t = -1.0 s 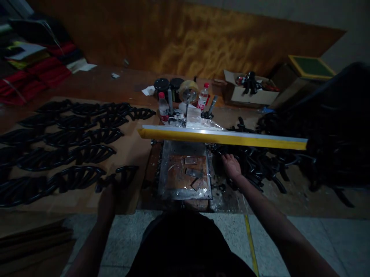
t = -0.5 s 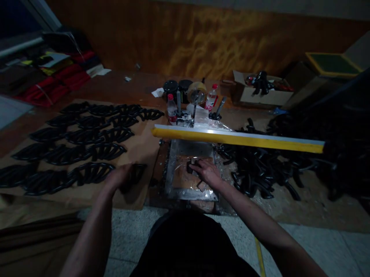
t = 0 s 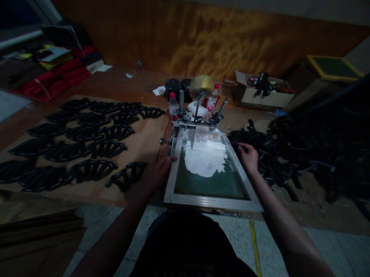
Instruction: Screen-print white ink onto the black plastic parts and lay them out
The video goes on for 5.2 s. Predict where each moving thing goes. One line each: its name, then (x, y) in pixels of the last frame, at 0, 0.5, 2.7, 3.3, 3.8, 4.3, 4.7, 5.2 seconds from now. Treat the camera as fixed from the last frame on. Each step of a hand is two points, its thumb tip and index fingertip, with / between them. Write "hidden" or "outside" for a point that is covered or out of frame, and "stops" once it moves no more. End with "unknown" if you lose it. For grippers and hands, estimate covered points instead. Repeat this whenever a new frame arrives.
aluminium screen-printing frame: (208, 168) (201, 168) (235, 139) (234, 142) (200, 169) (201, 167) (203, 169) (238, 135)
small squeegee: (201, 138) (195, 167) hidden hidden (198, 146) (193, 165) (199, 143) hidden
black plastic handle: hidden hidden (221, 156) (193, 166) hidden hidden hidden (198, 166)
left hand: (170, 159)/(175, 155) (177, 170)/(173, 161) unknown
right hand: (233, 143)/(232, 139) (203, 171)/(197, 170) (219, 159)/(216, 152) (198, 166)/(197, 165) (201, 149)/(201, 141) (201, 171)/(196, 170) (199, 149)/(197, 136) (208, 163)/(209, 163)

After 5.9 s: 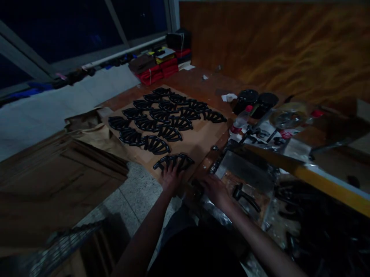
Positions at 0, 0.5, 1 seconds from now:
bunch of black plastic handles: (174, 162) (172, 159) (174, 145)
left hand: (182, 171)/(178, 162) (183, 168)/(179, 162) (180, 160)/(177, 152)
right hand: (203, 182)/(199, 182) (186, 166)/(185, 163) (186, 164)/(186, 156)

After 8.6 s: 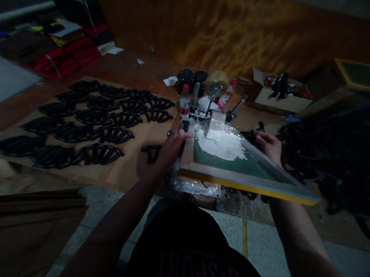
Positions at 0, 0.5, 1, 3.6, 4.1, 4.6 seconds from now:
aluminium screen-printing frame: (228, 152) (240, 149) (218, 164) (247, 145) (245, 141) hidden
black plastic handle: (254, 137) (200, 167) hidden (143, 150) stops
black plastic handle: hidden hidden hidden (244, 165) (202, 163) hidden
left hand: (184, 131)/(193, 140) (184, 122)/(195, 130) (183, 147)/(189, 149) (146, 155)/(143, 157) (178, 121)/(185, 125) unknown
right hand: (255, 136)/(254, 134) (203, 169)/(202, 163) (241, 149)/(234, 150) (236, 171)/(233, 167) (204, 167)/(198, 162) (223, 144)/(226, 131)

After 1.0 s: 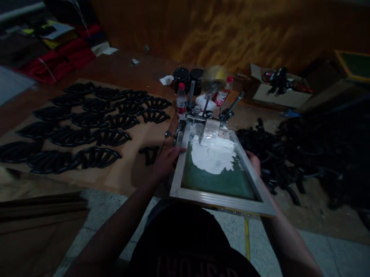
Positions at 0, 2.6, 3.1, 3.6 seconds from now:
aluminium screen-printing frame: (217, 163) (245, 143) (243, 139) hidden
black plastic handle: hidden (242, 164) (199, 164) hidden
left hand: (180, 148)/(186, 150) (143, 157)/(141, 159) (173, 122)/(180, 125) unknown
right hand: (239, 148)/(233, 149) (235, 170)/(232, 166) (202, 167)/(196, 162) (221, 143)/(224, 130)

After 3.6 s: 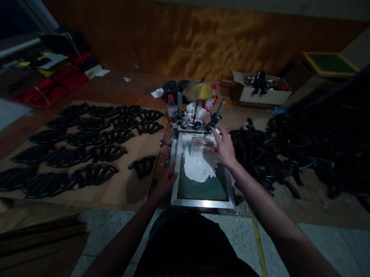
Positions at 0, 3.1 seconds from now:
right hand: (213, 145)/(214, 133) (230, 152)/(225, 153)

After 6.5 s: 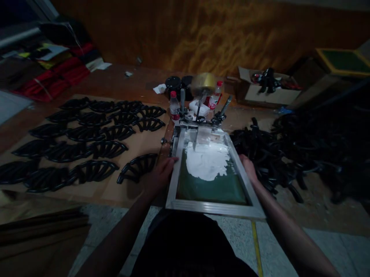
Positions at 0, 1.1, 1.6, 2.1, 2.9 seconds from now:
aluminium screen-printing frame: (209, 168) (203, 168) (222, 157) (248, 142) (248, 142)
small squeegee: (203, 138) (196, 168) (207, 122) hidden hidden
left hand: (172, 160)/(177, 157) (178, 170)/(177, 164) unknown

